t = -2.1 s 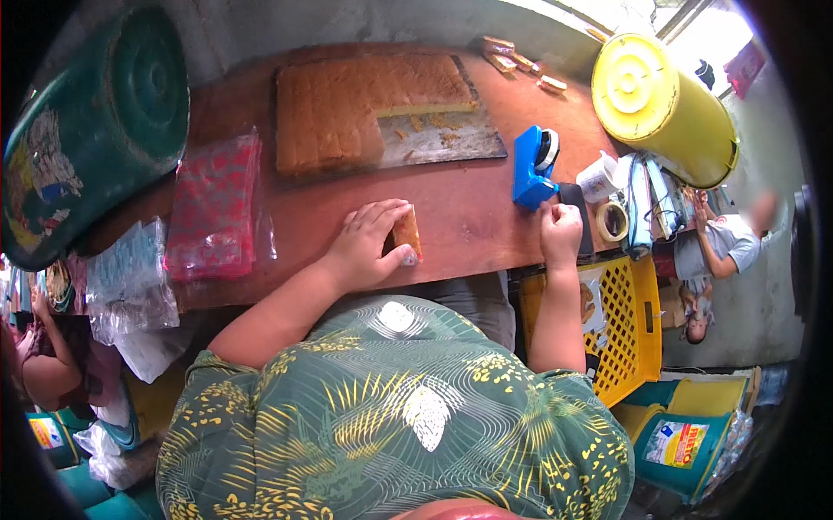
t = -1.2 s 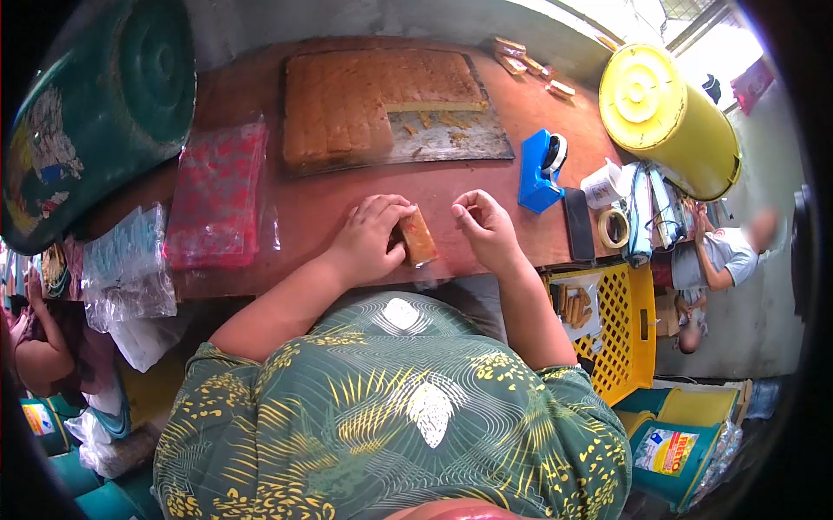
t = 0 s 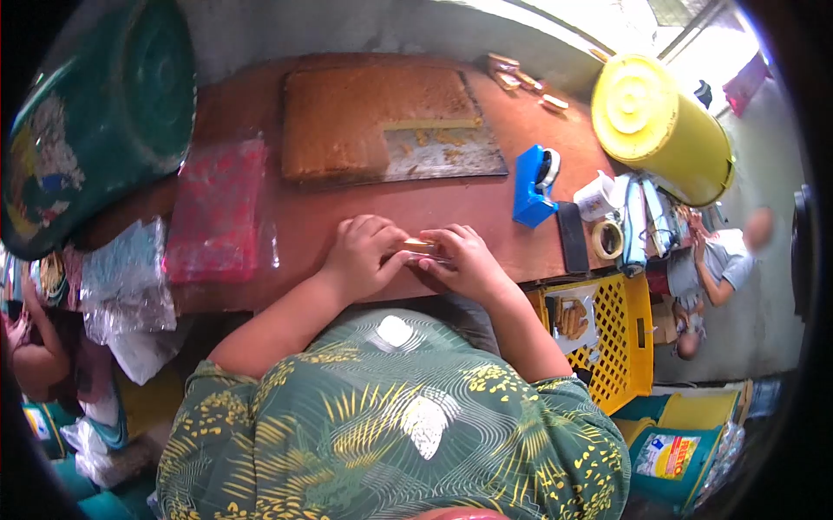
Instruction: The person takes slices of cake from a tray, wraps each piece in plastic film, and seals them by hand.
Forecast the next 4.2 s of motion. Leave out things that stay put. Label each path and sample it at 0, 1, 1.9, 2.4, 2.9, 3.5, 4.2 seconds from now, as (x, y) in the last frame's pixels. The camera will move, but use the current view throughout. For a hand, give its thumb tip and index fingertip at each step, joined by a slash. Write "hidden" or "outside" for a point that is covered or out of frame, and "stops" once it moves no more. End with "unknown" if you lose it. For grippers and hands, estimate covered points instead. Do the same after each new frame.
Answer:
cake slice in clear wrapper: (418, 246) (413, 249) (431, 252) (427, 254) (419, 254) (436, 251) (424, 254)
left hand: (405, 252)/(400, 236) (402, 253)/(399, 241) (415, 261)/(423, 243) (413, 261)/(421, 245) (414, 264)/(417, 235) (422, 217)/(438, 217) (419, 240)/(424, 227)
right hand: (425, 264)/(427, 237) (556, 227)/(583, 219) (437, 254)/(442, 244) (434, 261)/(432, 250) (433, 260)/(425, 245) (456, 266)/(466, 226) (539, 222)/(544, 228)

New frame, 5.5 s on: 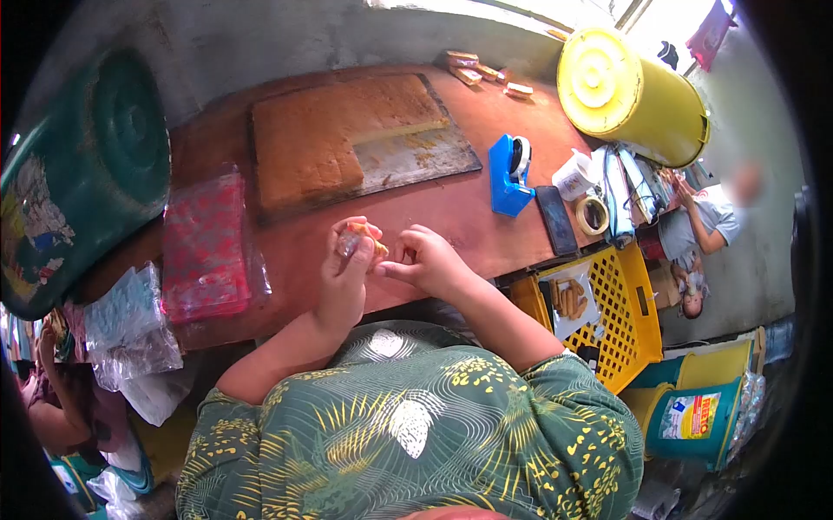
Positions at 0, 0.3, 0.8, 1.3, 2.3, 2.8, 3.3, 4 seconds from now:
cake slice in clear wrapper: (361, 244) (401, 242) (477, 68) stops
golden cake slice: hidden hidden (366, 166) (363, 166) (381, 229) (483, 179) (381, 237) (375, 246)
clear red-printed plastic film: hidden hidden hidden hidden (218, 250) (293, 211) (375, 269) (381, 233)
left hand: (369, 245)/(363, 218) (386, 266)/(381, 218) outside (345, 256)/(326, 213) (220, 260)/(209, 264) (317, 231)/(318, 219) (359, 289)/(334, 238) (356, 212)/(339, 173)
right hand: (379, 272)/(396, 257) (395, 277)/(385, 254) (359, 181)/(360, 149) (366, 176)/(362, 141) (392, 250)/(389, 215) (487, 188)/(491, 169) (393, 255)/(388, 216) (406, 315)/(392, 295)

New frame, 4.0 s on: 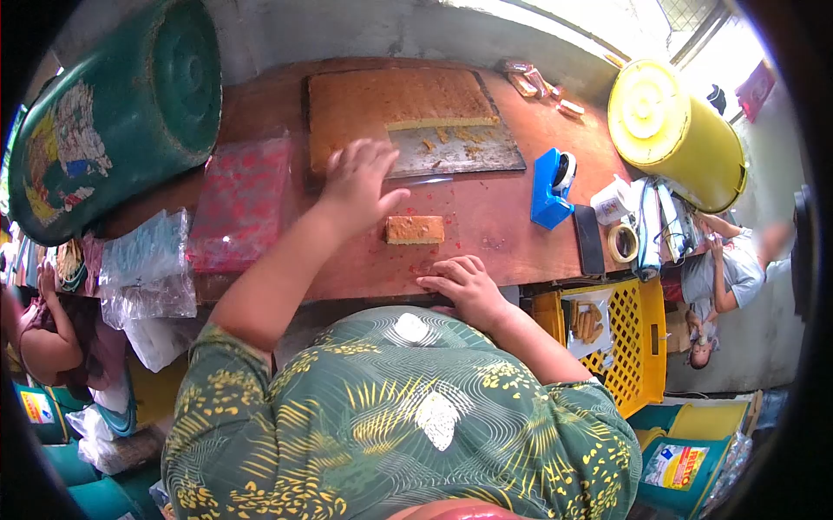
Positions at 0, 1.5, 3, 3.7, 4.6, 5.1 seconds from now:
golden cake slice: (415, 230) (416, 236) (438, 218) (431, 246) (431, 244) (443, 258)
clear red-printed plastic film: (423, 218) (418, 230) (438, 218) (431, 245) (431, 244) (443, 258)
left hand: (403, 195)/(393, 153) (386, 230)/(397, 227) (425, 224)/(430, 204) (442, 271)/(439, 220) (422, 256)/(435, 219) (433, 266)/(433, 239)
right hand: (432, 304)/(424, 281) (440, 231)/(437, 227) (448, 251)/(468, 211) (568, 194)/(563, 201) (436, 261)/(451, 231) (567, 188)/(560, 197)

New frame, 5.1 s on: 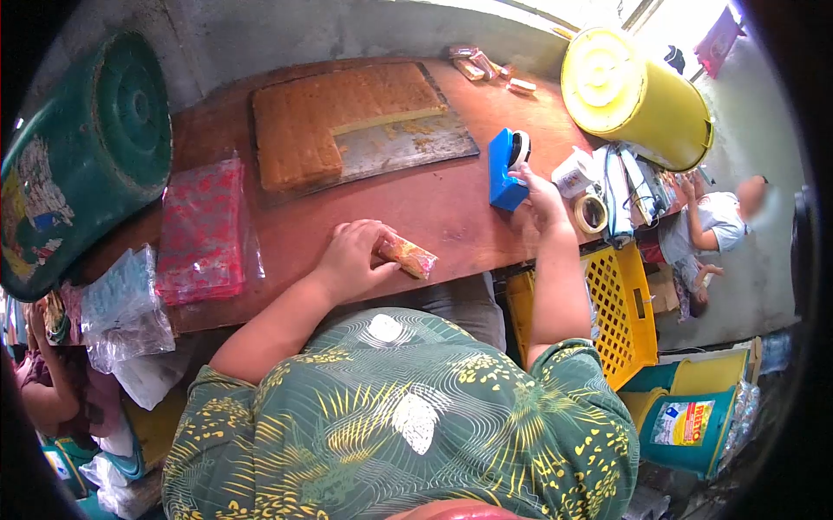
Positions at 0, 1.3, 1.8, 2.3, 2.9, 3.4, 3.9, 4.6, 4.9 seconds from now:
golden cake slice: (406, 255) (492, 119) (509, 76) stops
golden cake slice: hidden hidden (335, 156) (339, 143) (419, 176) (376, 244) stops
clear red-printed plastic film: (406, 255) (492, 119) (509, 76) stops
clear red-printed plastic film: hidden hidden (204, 230) (206, 232) (382, 234) stops
left hand: (393, 266)/(388, 239) (312, 238)/(301, 219) (216, 248)/(201, 252) (201, 237)/(200, 237) (376, 268)/(368, 220) (352, 274)/(339, 224) (357, 204)/(350, 198) (377, 239)/(385, 199) (360, 249)/(362, 218)
right hand: (523, 167)/(518, 176) (478, 153)/(491, 143) (331, 170)/(331, 133) (349, 150)/(359, 126) (427, 203)/(421, 173) (396, 254)/(382, 225) (409, 295)/(402, 287) (394, 251)/(394, 237) (400, 242)/(410, 234)

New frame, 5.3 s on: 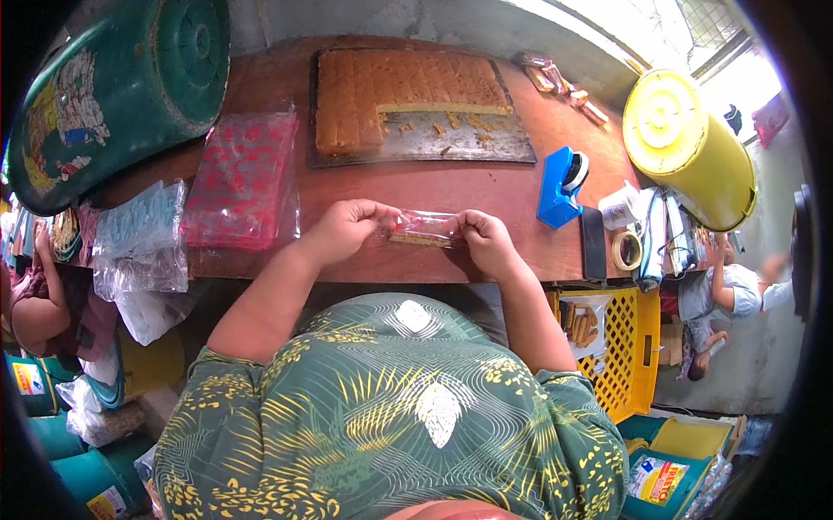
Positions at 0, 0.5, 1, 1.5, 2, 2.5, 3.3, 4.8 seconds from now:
golden cake slice: (422, 231) (419, 234) (417, 239) (435, 214) (438, 238) (438, 239) (437, 236) (441, 252)
clear red-printed plastic film: (423, 225) (421, 234) (417, 239) (435, 214) (438, 240) (438, 239) (437, 236) (441, 252)
left hand: (386, 225)/(396, 217) (381, 234)/(370, 230) (377, 252)/(379, 243) (418, 209)/(417, 193) (441, 264)/(449, 214) (441, 259)/(448, 215) (425, 245)/(445, 211) (435, 262)/(436, 238)
right hand: (449, 229)/(450, 231) (456, 240)/(468, 233) (456, 255)/(449, 247) (440, 269)/(460, 225) (458, 266)/(451, 249) (574, 188)/(568, 195) (441, 250)/(456, 229) (457, 256)/(482, 246)

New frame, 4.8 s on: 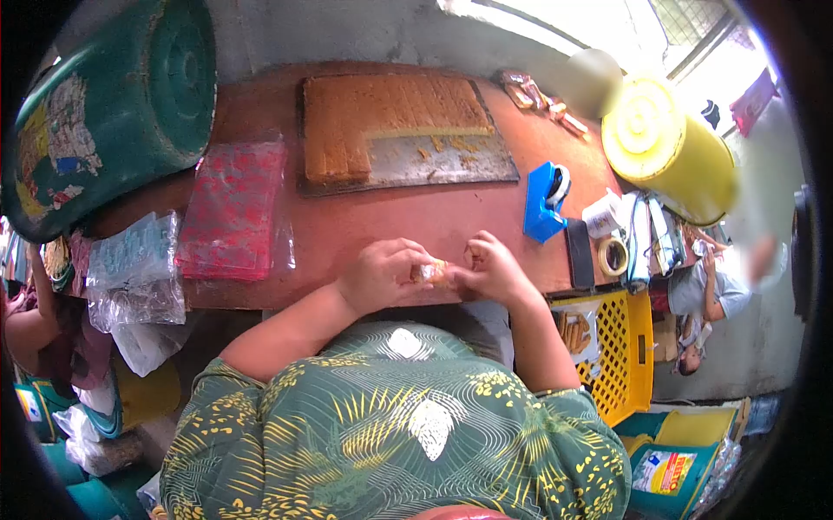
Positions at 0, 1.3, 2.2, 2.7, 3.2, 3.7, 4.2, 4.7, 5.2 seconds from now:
golden cake slice: (432, 273) (572, 137) stops
golden cake slice: hidden (365, 150) (431, 225) (406, 250) (412, 257) (417, 256) (419, 261) (413, 259) (410, 259)
clear red-printed plastic film: (432, 273) (572, 137) stops
clear red-printed plastic film: hidden (230, 210) (406, 253) (411, 244) (418, 251) (421, 241) (421, 254) (414, 252) (413, 260)
left hand: (428, 285)/(428, 261) (240, 226)/(235, 228) (384, 278)/(374, 223) (386, 277)/(375, 220) (396, 215)/(391, 208) (418, 250)/(428, 212) (414, 256)/(428, 211) (375, 251)/(386, 240) (375, 260)/(366, 258)
right hand: (449, 277)/(472, 266) (370, 160)/(381, 136) (440, 248)/(441, 212) (423, 270)/(421, 236) (437, 314)/(433, 304) (432, 253)/(436, 246) (428, 266)/(433, 249) (444, 249)/(443, 243) (446, 262)/(456, 254)

